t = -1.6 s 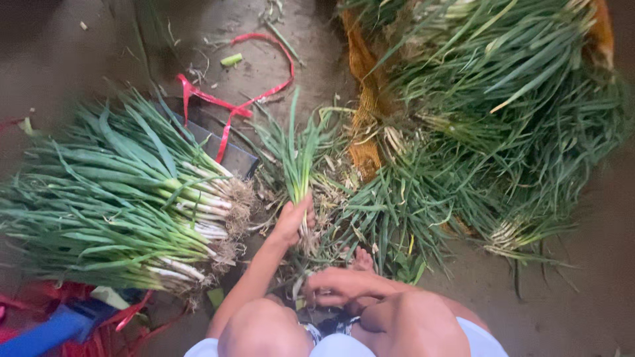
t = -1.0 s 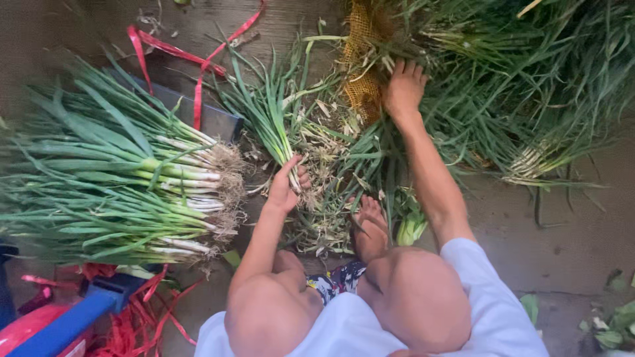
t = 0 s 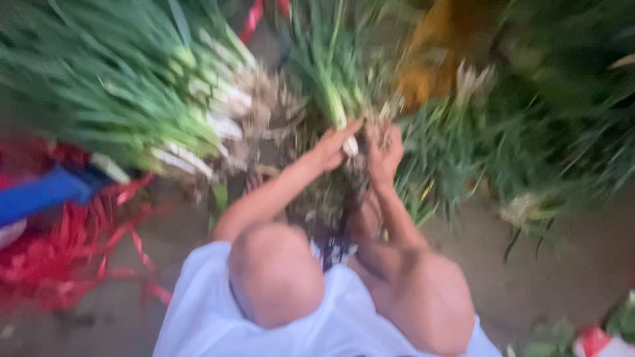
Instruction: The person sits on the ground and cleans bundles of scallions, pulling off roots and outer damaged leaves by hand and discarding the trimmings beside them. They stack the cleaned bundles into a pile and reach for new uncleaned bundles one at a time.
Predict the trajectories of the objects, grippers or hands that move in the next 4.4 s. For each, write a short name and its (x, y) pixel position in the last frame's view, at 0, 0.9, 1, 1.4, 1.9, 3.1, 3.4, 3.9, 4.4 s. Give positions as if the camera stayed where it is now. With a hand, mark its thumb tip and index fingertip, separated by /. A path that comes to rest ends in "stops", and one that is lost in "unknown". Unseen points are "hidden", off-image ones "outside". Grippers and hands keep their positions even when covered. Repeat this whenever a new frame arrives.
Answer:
small scallion bunch: (327, 79) (338, 103) (338, 106) (330, 103) (329, 97) (330, 78) (331, 84) (324, 107) (323, 108)
left hand: (361, 119)/(367, 114) (362, 144)/(354, 136) (355, 143)/(353, 136) (344, 128)/(347, 127) (343, 132)/(344, 128) (350, 118)/(351, 116) (347, 126)/(346, 127) (328, 145)/(334, 147) (323, 145)/(330, 150)
right hand: (371, 130)/(376, 123) (364, 129)/(370, 112) (356, 127)/(359, 120) (344, 211)/(345, 206) (357, 123)/(353, 107) (356, 95)/(360, 83) (352, 107)/(357, 106) (353, 200)/(346, 201) (377, 160)/(405, 128)

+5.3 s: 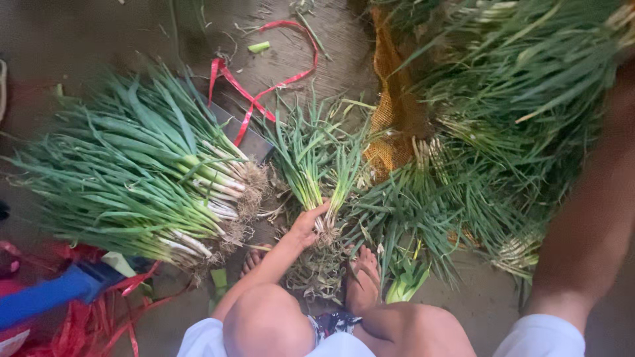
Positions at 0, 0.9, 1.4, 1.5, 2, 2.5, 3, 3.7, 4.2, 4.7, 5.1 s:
small scallion bunch: (313, 174) (270, 187) (260, 193) (272, 192) (276, 198) (280, 203) (283, 190) (306, 181) (361, 149) (266, 101) (162, 143)
left hand: (328, 202)/(331, 198) (288, 211)/(296, 213) (276, 219)/(278, 215) (280, 222)/(289, 220) (288, 234)/(296, 228) (295, 243)/(298, 230) (288, 220)/(293, 220) (330, 221)/(337, 219) (315, 222)/(317, 205) (201, 192)/(196, 193) (190, 186)/(180, 180)
right hand: (628, 29)/(633, 13) (314, 221)/(313, 220) (347, 213)/(343, 200) (315, 220)/(311, 211) (303, 231)/(297, 229) (299, 225)/(299, 222) (301, 266)/(298, 266) (323, 212)/(335, 189) (371, 156)/(370, 155) (219, 73)/(215, 44) (177, 169)/(170, 138)

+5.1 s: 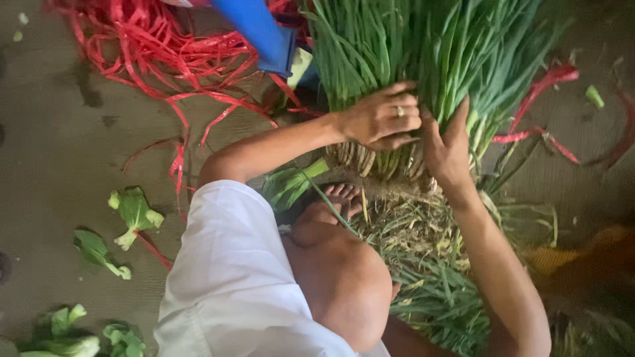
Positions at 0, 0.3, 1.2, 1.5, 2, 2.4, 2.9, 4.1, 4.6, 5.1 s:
small scallion bunch: (451, 84) (455, 102) hidden hidden hidden hidden hidden hidden hidden hidden
leafy scallion bunch with roots: hidden hidden (427, 312) (427, 312) (427, 312) (423, 313) outside (432, 246) (485, 236) (472, 238)
thick scallion bundle with muddy roots: hidden hidden (444, 321) (444, 321) (426, 331) (434, 331) outside (434, 279) (497, 276) (467, 302)
left hand: (412, 139)/(416, 126) (421, 155)/(441, 133) (397, 219)/(416, 212) (390, 262)/(413, 253) (383, 264)/(401, 254) (383, 272)/(398, 263) (413, 312)/(423, 308) (406, 253)/(407, 251) (440, 265)/(431, 256) (442, 251)/(443, 258)
right hand: (426, 115)/(459, 88) (409, 136)/(424, 116) (458, 317)/(473, 334) (471, 302)/(492, 342) (451, 308)/(462, 330) (451, 321)/(471, 339) outside (413, 297)/(413, 283) (439, 282)/(453, 280) (359, 288)/(364, 278)

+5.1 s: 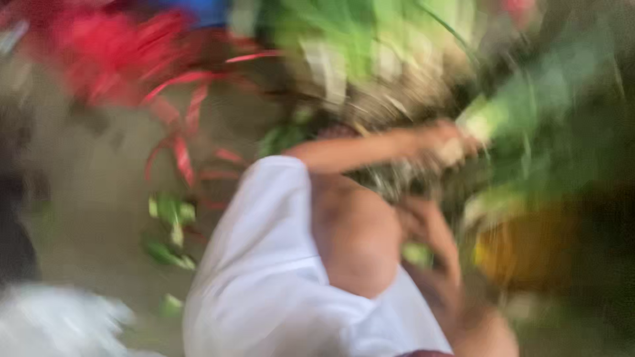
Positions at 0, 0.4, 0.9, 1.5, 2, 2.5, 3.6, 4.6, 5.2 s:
leafy scallion bunch with roots: (506, 104) (475, 144) (448, 142) (458, 167) (459, 168) (462, 167) (458, 161) (462, 161) (456, 159)
thick scallion bundle with muddy roots: (536, 183) (536, 183) (523, 207) (558, 227) stops
left hand: (481, 138)/(488, 146) (445, 176)/(446, 169) (435, 178)/(434, 170) (428, 200)/(428, 184) (427, 193)/(430, 180) (433, 188)/(436, 188) (430, 186)/(430, 185) (434, 185)/(435, 185) (428, 175)/(427, 176)
right hand: (400, 212)/(403, 200) (474, 196)/(468, 191) (461, 200)/(464, 203) (479, 196)/(487, 190) (488, 185)/(483, 193) (462, 190)/(467, 194) (482, 178)/(486, 174) (477, 185)/(477, 184) (444, 196)/(440, 189)

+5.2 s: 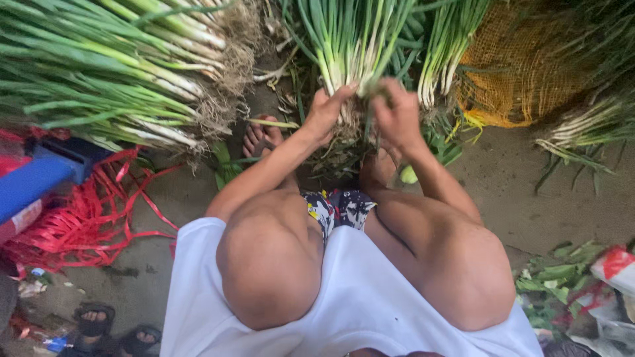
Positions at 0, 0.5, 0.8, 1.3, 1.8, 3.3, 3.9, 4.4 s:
right hand: (375, 92)/(368, 89) (373, 139)/(363, 137) (408, 67)/(412, 50) (389, 58)/(400, 30) (411, 27)/(411, 19) (395, 38)/(396, 20) (386, 35)/(388, 45) (354, 143)/(355, 143)

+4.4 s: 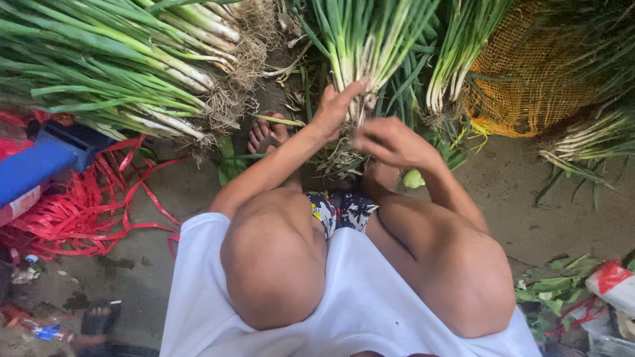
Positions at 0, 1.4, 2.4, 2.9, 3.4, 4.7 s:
left hand: (361, 83)/(367, 78) (364, 89)/(367, 82) (350, 78)/(357, 72) (354, 79)/(356, 73) (351, 76)/(352, 78) (351, 76)/(358, 71)
right hand: (362, 146)/(362, 146) (384, 57)/(385, 45) (357, 177)/(352, 172) (398, 58)/(401, 35) (356, 143)/(350, 137) (387, 95)/(384, 86)

